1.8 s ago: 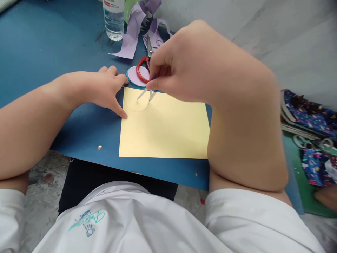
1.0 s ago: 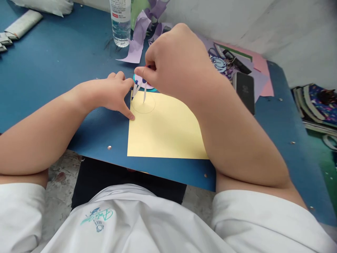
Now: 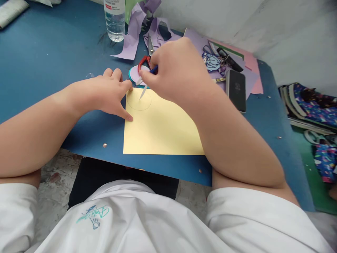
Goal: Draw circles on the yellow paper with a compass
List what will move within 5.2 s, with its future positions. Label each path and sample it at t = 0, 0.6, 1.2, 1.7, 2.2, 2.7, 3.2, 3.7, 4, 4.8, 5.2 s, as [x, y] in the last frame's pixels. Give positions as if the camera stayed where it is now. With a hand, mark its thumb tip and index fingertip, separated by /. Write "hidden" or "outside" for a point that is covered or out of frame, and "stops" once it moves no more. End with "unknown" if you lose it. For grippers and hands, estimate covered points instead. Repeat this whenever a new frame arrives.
blue and white drawing compass: [146, 80] [163, 101] [156, 104] [154, 104] [154, 104] [153, 105] [147, 110] [145, 109] [143, 109] [142, 107] [140, 108]
left hand: [134, 121]/[130, 90] [133, 124]/[129, 90] [138, 127]/[133, 91] [129, 125]/[129, 87] [128, 125]/[127, 87] [126, 123]/[127, 88] [127, 123]/[131, 90] [128, 126]/[132, 87] stops
right hand: [152, 70]/[160, 74] [157, 90]/[180, 107] [157, 93]/[170, 106] [152, 91]/[171, 109] [150, 92]/[170, 109] [147, 97]/[168, 110] [137, 112]/[152, 114] [137, 112]/[146, 114] [135, 112]/[145, 114] [137, 107]/[139, 106] [141, 104]/[140, 108]

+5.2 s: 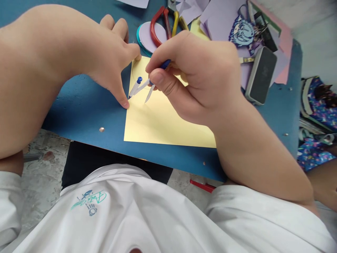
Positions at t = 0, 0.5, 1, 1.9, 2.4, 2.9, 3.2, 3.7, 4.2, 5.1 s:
blue and white drawing compass: [150, 80] [149, 81] [148, 82] [148, 83] [148, 84] [157, 80] [161, 78] [162, 78] [162, 78] [155, 89]
right hand: [153, 73]/[149, 81] [152, 70]/[146, 79] [152, 70]/[146, 79] [152, 70]/[146, 81] [151, 70]/[141, 82] [164, 64]/[166, 85] [167, 59]/[175, 87] [169, 57]/[178, 84] [170, 56]/[181, 82] [163, 76]/[157, 92]

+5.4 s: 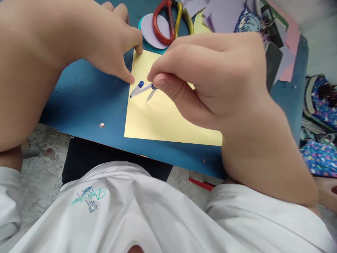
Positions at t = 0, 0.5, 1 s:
left hand: [124, 77]/[133, 49] [132, 82]/[139, 47] [136, 82]/[140, 47]
right hand: [157, 71]/[153, 89] [152, 72]/[150, 83] [146, 56]/[149, 75]

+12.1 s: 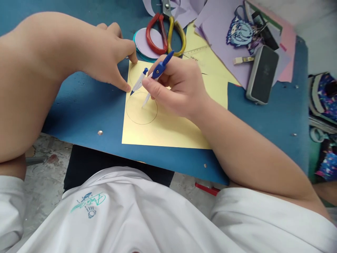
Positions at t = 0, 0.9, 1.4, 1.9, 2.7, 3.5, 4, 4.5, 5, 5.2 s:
blue and white drawing compass: [153, 77] [159, 77] [157, 82] [153, 90] [199, 49] [201, 48] [200, 48] [207, 43] [192, 48] [191, 48]
right hand: [133, 80]/[153, 86] [148, 78]/[154, 83] [142, 89]/[151, 93] [139, 105]/[150, 104] [201, 42]/[189, 64] [203, 28]/[189, 59] [182, 46]/[195, 62] [188, 58]/[202, 44] [181, 67]/[189, 39] [180, 67]/[186, 39]

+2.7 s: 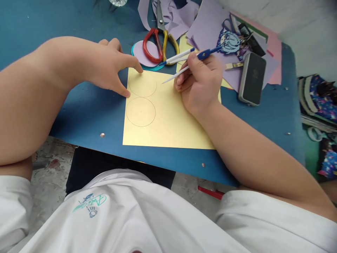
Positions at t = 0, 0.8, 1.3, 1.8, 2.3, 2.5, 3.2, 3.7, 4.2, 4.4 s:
blue and white drawing compass: [191, 59] [192, 58] [191, 59] [196, 55] [184, 58] [184, 58] [182, 58] [183, 61] stops
left hand: [130, 93]/[137, 70] [152, 109]/[151, 89] [150, 108]/[150, 78] [152, 107]/[152, 84] [155, 108]/[155, 85] [155, 108]/[154, 90] [156, 109]/[151, 91] [156, 109]/[155, 89] stops
right hand: [191, 54]/[183, 71] [192, 43]/[183, 67] [175, 58]/[188, 70] [181, 67]/[192, 56] [176, 74]/[181, 52] [175, 74]/[179, 51] [177, 56]/[179, 55] [185, 49]/[174, 60] [192, 47]/[175, 60] [199, 47]/[176, 59]

